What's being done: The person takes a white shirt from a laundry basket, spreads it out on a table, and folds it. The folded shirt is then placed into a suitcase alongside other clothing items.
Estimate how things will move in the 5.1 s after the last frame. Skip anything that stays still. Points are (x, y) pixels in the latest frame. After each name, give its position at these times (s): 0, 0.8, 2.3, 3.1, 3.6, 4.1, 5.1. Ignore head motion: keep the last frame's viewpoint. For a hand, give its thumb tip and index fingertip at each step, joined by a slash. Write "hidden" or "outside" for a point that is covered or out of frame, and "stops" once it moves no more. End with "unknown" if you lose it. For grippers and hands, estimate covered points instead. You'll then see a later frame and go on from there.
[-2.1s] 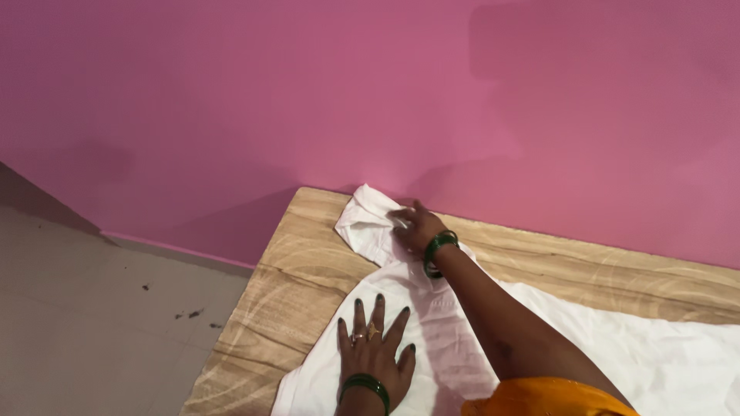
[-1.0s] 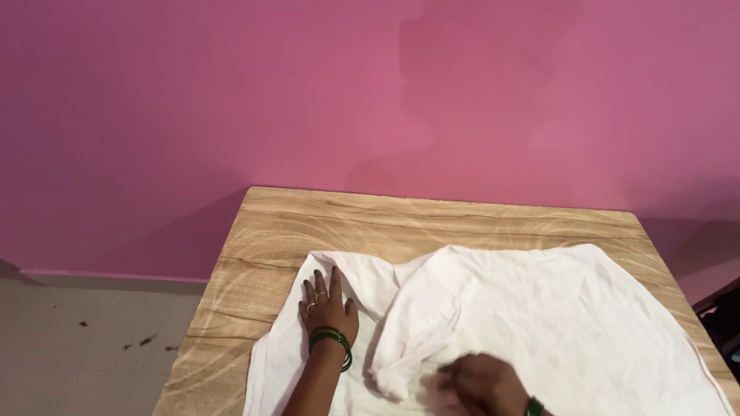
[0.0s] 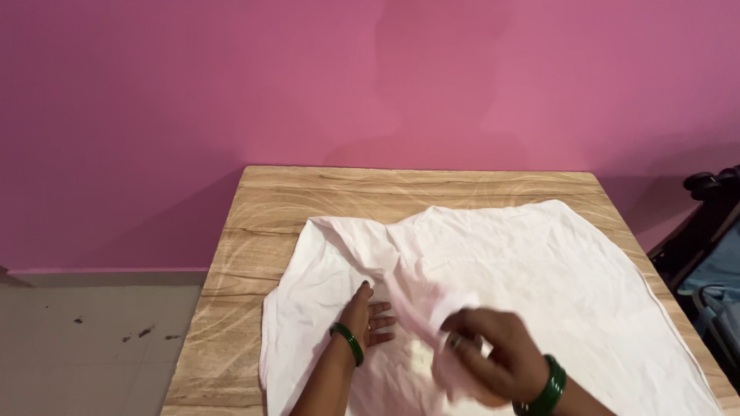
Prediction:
white long-sleeved shirt: (474, 298) (451, 313) (475, 288) (471, 299) (476, 327) (486, 327) (472, 297)
left hand: (368, 284)/(371, 292) (374, 340)/(380, 316) (439, 281)/(434, 240) (386, 257)/(415, 228) (375, 297)/(406, 283) (421, 305)/(428, 293) (448, 246)/(446, 219)
right hand: (459, 340)/(447, 331) (512, 307)/(498, 305) (534, 230)/(530, 219) (576, 219)/(577, 216) (616, 268)/(607, 266) (624, 286)/(613, 277) (535, 231)/(553, 217)

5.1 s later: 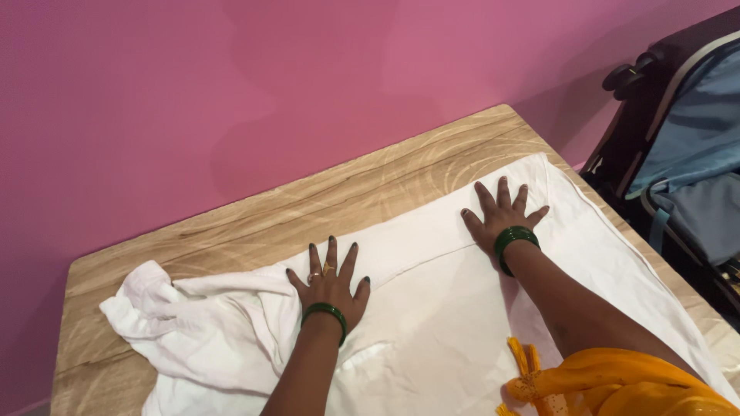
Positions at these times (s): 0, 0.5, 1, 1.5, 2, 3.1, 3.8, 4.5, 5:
white long-sleeved shirt: (416, 329) (415, 301) (414, 311) (406, 344) (396, 360) (411, 348) (425, 337) (399, 300) (405, 296)
left hand: (364, 282)/(353, 244) (363, 260)/(349, 225) (373, 278)/(357, 238) outside/(399, 390) outside outside outside (330, 337)/(325, 334) (461, 359)/(433, 319)
right hand: (464, 214)/(479, 185) (490, 176)/(498, 153) (451, 276)/(455, 235) (560, 345)/(559, 306) (620, 400)/(617, 352) (694, 350)/(681, 341) (684, 296)/(665, 287) (571, 229)/(564, 215) (493, 351)/(469, 318)

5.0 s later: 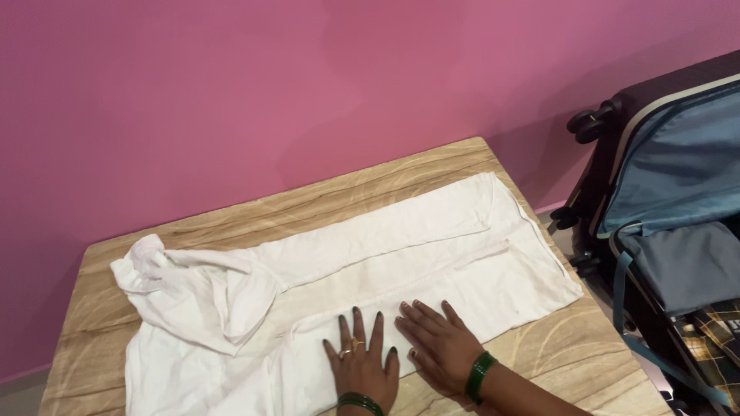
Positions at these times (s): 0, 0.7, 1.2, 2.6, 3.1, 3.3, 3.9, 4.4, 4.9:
white long-sleeved shirt: (353, 289) (350, 287) (345, 307) (294, 370) (294, 358) (314, 346) (337, 320) (338, 304) (367, 295)
left hand: (392, 350)/(376, 312) (389, 355)/(377, 314) (357, 369)/(346, 337) outside/(222, 374) outside/(229, 399) (227, 395)/(235, 379) (292, 379)/(282, 367) (265, 358)/(261, 357) (336, 314)/(340, 305)
right hand: (419, 346)/(404, 314) (491, 270)/(490, 240) (428, 325)/(422, 290) outside (457, 376)/(458, 323) (489, 355)/(492, 321) (541, 285)/(540, 261) (520, 253)/(518, 236) (536, 258)/(527, 243)

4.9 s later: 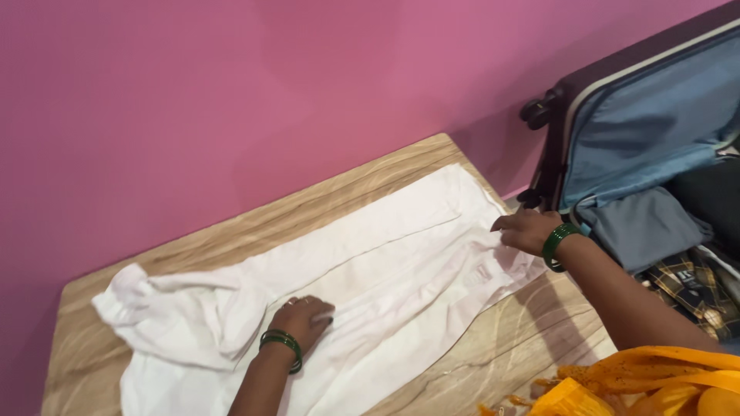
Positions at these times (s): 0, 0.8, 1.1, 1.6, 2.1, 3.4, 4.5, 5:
white long-sleeved shirt: (353, 295) (355, 284) (347, 284) (348, 280) (343, 283) (344, 283) (356, 316) (345, 330)
left hand: (325, 317)/(329, 308) (312, 305)/(310, 300) (314, 305)/(308, 296) (367, 331)/(357, 296) (362, 335)/(353, 300) (361, 334)/(352, 299) (367, 382)/(356, 339) outside/(311, 390)
right hand: (504, 240)/(495, 227) (529, 206)/(524, 201) (512, 204)/(518, 189) (425, 298)/(415, 266) (474, 257)/(467, 227) (469, 245)/(466, 220) (487, 294)/(485, 255) (341, 410)/(320, 375)

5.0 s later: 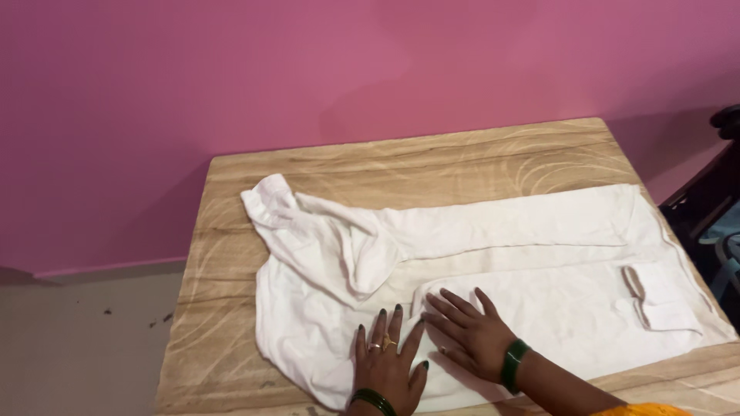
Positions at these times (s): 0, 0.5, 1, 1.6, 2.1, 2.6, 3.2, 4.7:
white long-sleeved shirt: (462, 277) (444, 275) (435, 278) (435, 280) (436, 283) (441, 276) (434, 262) (444, 277)
left hand: (422, 367)/(417, 320) (317, 364)/(318, 348) (317, 349)/(320, 339) (322, 349)/(319, 343) (313, 349)/(311, 340) (372, 345)/(380, 318) (389, 333)/(402, 313) (442, 371)/(464, 351)
right hand: (440, 348)/(426, 310) (401, 342)/(382, 327) (388, 327)/(380, 318) (433, 302)/(410, 296) (429, 277)/(426, 271) (413, 305)/(400, 278) (357, 251)/(353, 232) (481, 288)/(433, 297)

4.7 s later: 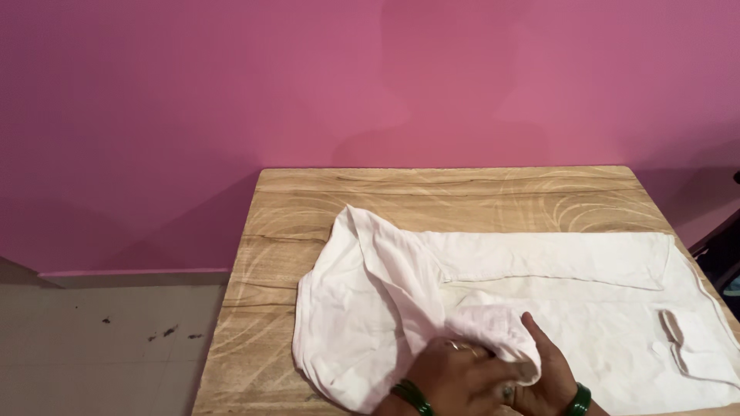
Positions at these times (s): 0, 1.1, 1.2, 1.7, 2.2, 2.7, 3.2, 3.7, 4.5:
white long-sleeved shirt: (497, 300) (517, 316) (517, 316) (519, 316) (512, 317) (508, 311) (507, 311) (529, 307) (539, 308)
left hand: (504, 389)/(529, 370) (352, 264)/(373, 234) (355, 262)/(379, 234) (342, 260)/(361, 251) (385, 231)/(388, 226) (399, 231)/(407, 216) (484, 271)/(489, 249) (479, 275)/(482, 244) (530, 290)/(531, 259)
right hand: (527, 316)/(476, 322) (603, 400)/(570, 351) (589, 391)/(563, 348) (711, 370)/(709, 332) (697, 315)/(708, 300) (664, 284)/(668, 275) (645, 286)/(656, 298) (704, 262)/(710, 253) (624, 270)/(625, 247)

